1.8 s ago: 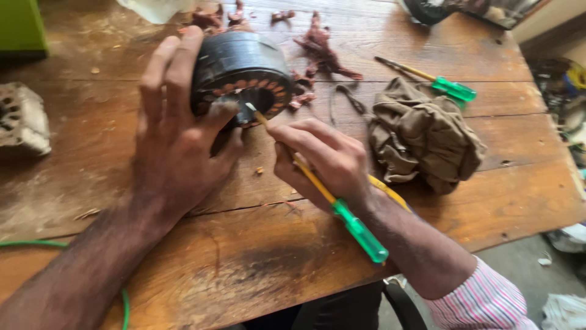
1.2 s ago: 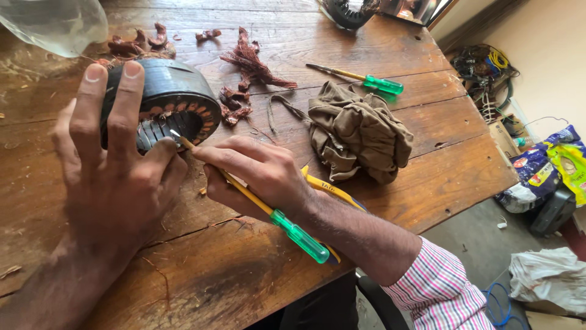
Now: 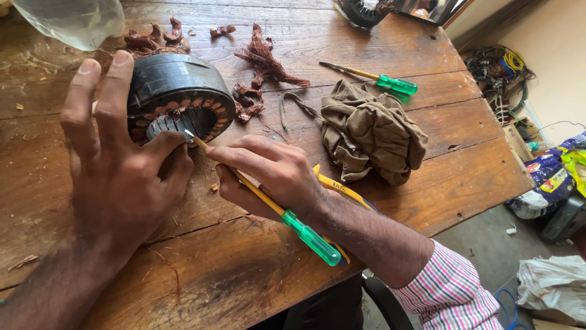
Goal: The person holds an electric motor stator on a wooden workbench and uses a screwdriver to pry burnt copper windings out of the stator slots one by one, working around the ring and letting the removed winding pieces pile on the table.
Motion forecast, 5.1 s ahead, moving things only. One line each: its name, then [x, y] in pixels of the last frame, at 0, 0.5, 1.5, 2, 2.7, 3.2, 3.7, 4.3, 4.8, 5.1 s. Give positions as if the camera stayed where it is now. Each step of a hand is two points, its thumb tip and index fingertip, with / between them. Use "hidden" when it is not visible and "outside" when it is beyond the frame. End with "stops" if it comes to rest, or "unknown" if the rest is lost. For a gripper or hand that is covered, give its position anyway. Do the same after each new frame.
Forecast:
black motor stator with copper windings: [179, 99] [176, 95] [171, 87] [172, 85] [177, 90] stops
green-handled screwdriver with yellow shaft: [276, 208] [273, 204] [268, 197] [268, 196] [273, 198] [274, 199] [273, 205] [269, 208] [276, 204] [280, 201]
left hand: [190, 152]/[173, 140] [183, 157]/[164, 137] [181, 148]/[158, 120] [178, 156]/[167, 109] [182, 155]/[175, 117] [184, 152]/[168, 119] [197, 145]/[175, 117] [194, 147]/[175, 111] [189, 141]/[176, 133] [187, 136]/[171, 134]
right hand: [227, 174]/[211, 151] [224, 171]/[207, 146] [219, 164]/[202, 139] [219, 162]/[202, 139] [222, 165]/[206, 143] [224, 166]/[208, 145] [226, 175]/[201, 156] [226, 184]/[204, 163] [229, 173]/[205, 154] [230, 162]/[213, 145]

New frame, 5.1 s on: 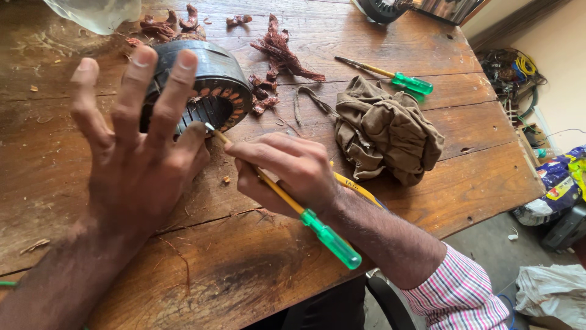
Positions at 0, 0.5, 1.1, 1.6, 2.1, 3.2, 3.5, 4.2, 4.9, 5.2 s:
green-handled screwdriver with yellow shaft: [294, 205] [299, 204] [297, 203] [295, 206] [295, 207] [289, 206] [283, 206] stops
left hand: [202, 135]/[186, 132] [204, 132]/[185, 126] [203, 143]/[183, 129] [211, 144]/[189, 122] [208, 143]/[184, 125] [208, 141]/[195, 131] [210, 145]/[194, 125] stops
right hand: [245, 164]/[230, 146] [248, 161]/[234, 142] [245, 161]/[232, 144] [247, 169]/[229, 151] [246, 173]/[229, 152] [242, 173]/[225, 153] [241, 175]/[222, 148] [239, 182]/[219, 155] [242, 189]/[219, 158] [245, 189]/[222, 158]

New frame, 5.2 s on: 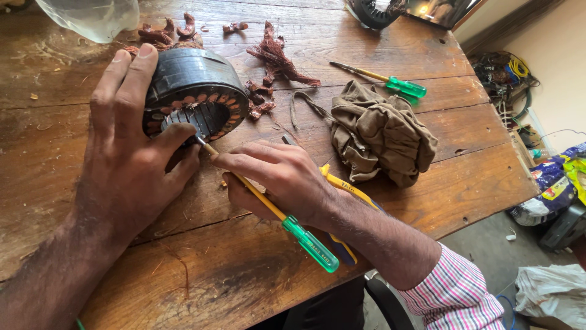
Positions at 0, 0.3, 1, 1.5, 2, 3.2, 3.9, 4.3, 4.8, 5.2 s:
green-handled screwdriver with yellow shaft: [276, 211] [276, 212] [278, 211] [278, 210] [278, 209] [279, 210] [280, 210] [282, 211] [288, 209] [290, 202]
left hand: [204, 152]/[184, 130] [206, 153]/[186, 133] [205, 153]/[187, 132] [207, 153]/[189, 132] [206, 155]/[190, 133] [208, 154]/[192, 133] [206, 153]/[191, 133] [209, 154]/[192, 131] [203, 147]/[194, 127] [207, 143]/[194, 120]
right hand: [240, 191]/[217, 161] [239, 192]/[218, 162] [241, 189]/[218, 161] [242, 190]/[218, 161] [242, 188]/[218, 160] [242, 191]/[220, 159] [241, 189]/[220, 162] [238, 183]/[219, 163] [241, 178]/[223, 163] [242, 173]/[219, 158]

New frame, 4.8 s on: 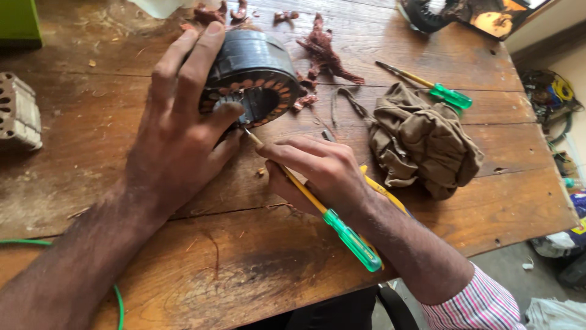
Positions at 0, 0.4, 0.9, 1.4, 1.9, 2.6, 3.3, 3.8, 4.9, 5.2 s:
black motor stator with copper windings: [248, 78] [249, 76] [249, 75] [249, 74] [250, 74] [236, 74] [234, 74] [234, 73] [242, 72] [236, 70]
green-handled screwdriver with yellow shaft: [320, 206] [322, 199] [318, 196] [324, 192] [321, 194] [324, 197] [321, 195] [340, 200] [345, 201] [340, 201]
left hand: [242, 133]/[236, 112] [246, 129]/[237, 105] [245, 127]/[237, 104] [243, 128]/[235, 111] [245, 122]/[235, 118] [234, 122]/[224, 109] [229, 118]/[206, 104] [215, 112]/[205, 108] [247, 118]/[232, 95] [237, 119]/[215, 105]
right hand: [276, 169]/[261, 151] [277, 164]/[258, 146] [272, 164]/[254, 137] [272, 159]/[261, 141] [274, 161]/[262, 141] [275, 155]/[267, 136] [276, 158]/[268, 135] [292, 148]/[289, 131] [294, 143]/[293, 131] [290, 147]/[287, 131]

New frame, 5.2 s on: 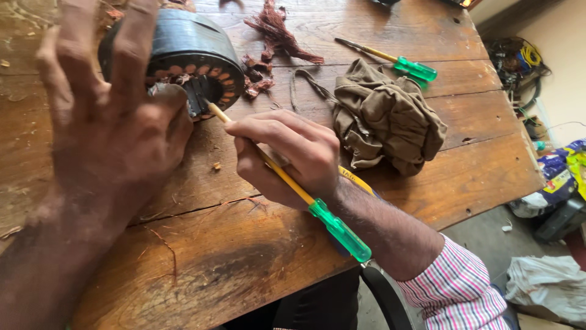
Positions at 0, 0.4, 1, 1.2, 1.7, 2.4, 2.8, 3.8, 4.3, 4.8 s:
green-handled screwdriver with yellow shaft: [300, 192] [300, 193] [299, 195] [299, 194] [299, 191] [294, 195] [301, 191] [262, 172] stops
left hand: [189, 115]/[162, 103] [170, 93]/[160, 70] [171, 106]/[131, 119] [141, 91]/[132, 78] [179, 71]/[168, 55] [155, 78]/[144, 76] [173, 80]/[152, 86] [194, 109]/[174, 80] [204, 116]/[172, 79] [185, 112]/[172, 66]
right hand: [243, 140]/[233, 124] [242, 143]/[232, 126] [241, 145]/[229, 128] [242, 144]/[227, 127] [243, 141]/[231, 127] [238, 148]/[227, 134] [240, 141]/[231, 128] [219, 149]/[206, 124] [229, 149]/[195, 127] [226, 145]/[204, 123]

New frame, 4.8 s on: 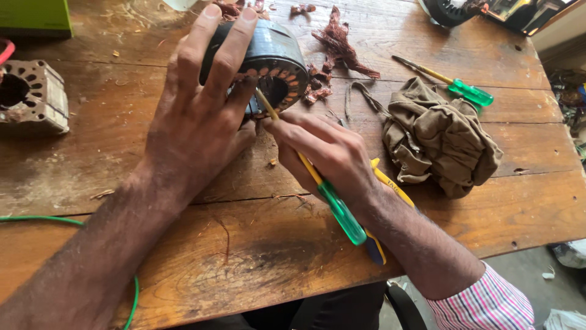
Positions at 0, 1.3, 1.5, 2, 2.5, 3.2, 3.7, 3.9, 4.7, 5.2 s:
green-handled screwdriver with yellow shaft: [316, 175] [334, 145] [346, 124] [357, 134] [350, 150] [348, 159] [346, 163] [344, 162] [339, 172] [340, 173]
left hand: [250, 113]/[249, 71] [260, 114]/[245, 79] [257, 120]/[257, 85] [260, 109]/[264, 69] [234, 104]/[213, 102] [239, 100]/[214, 92] [240, 96]/[223, 89] [231, 88]/[217, 79] [255, 130]/[256, 91] [257, 121]/[258, 88]
right hand: [285, 146]/[271, 124] [289, 125]/[285, 107] [303, 104]/[285, 101] [310, 103]/[293, 96] [312, 107]/[294, 100] [310, 116]/[296, 106] [305, 121]/[293, 107] [306, 121]/[295, 113] [300, 135]/[292, 112] [302, 133]/[294, 113]

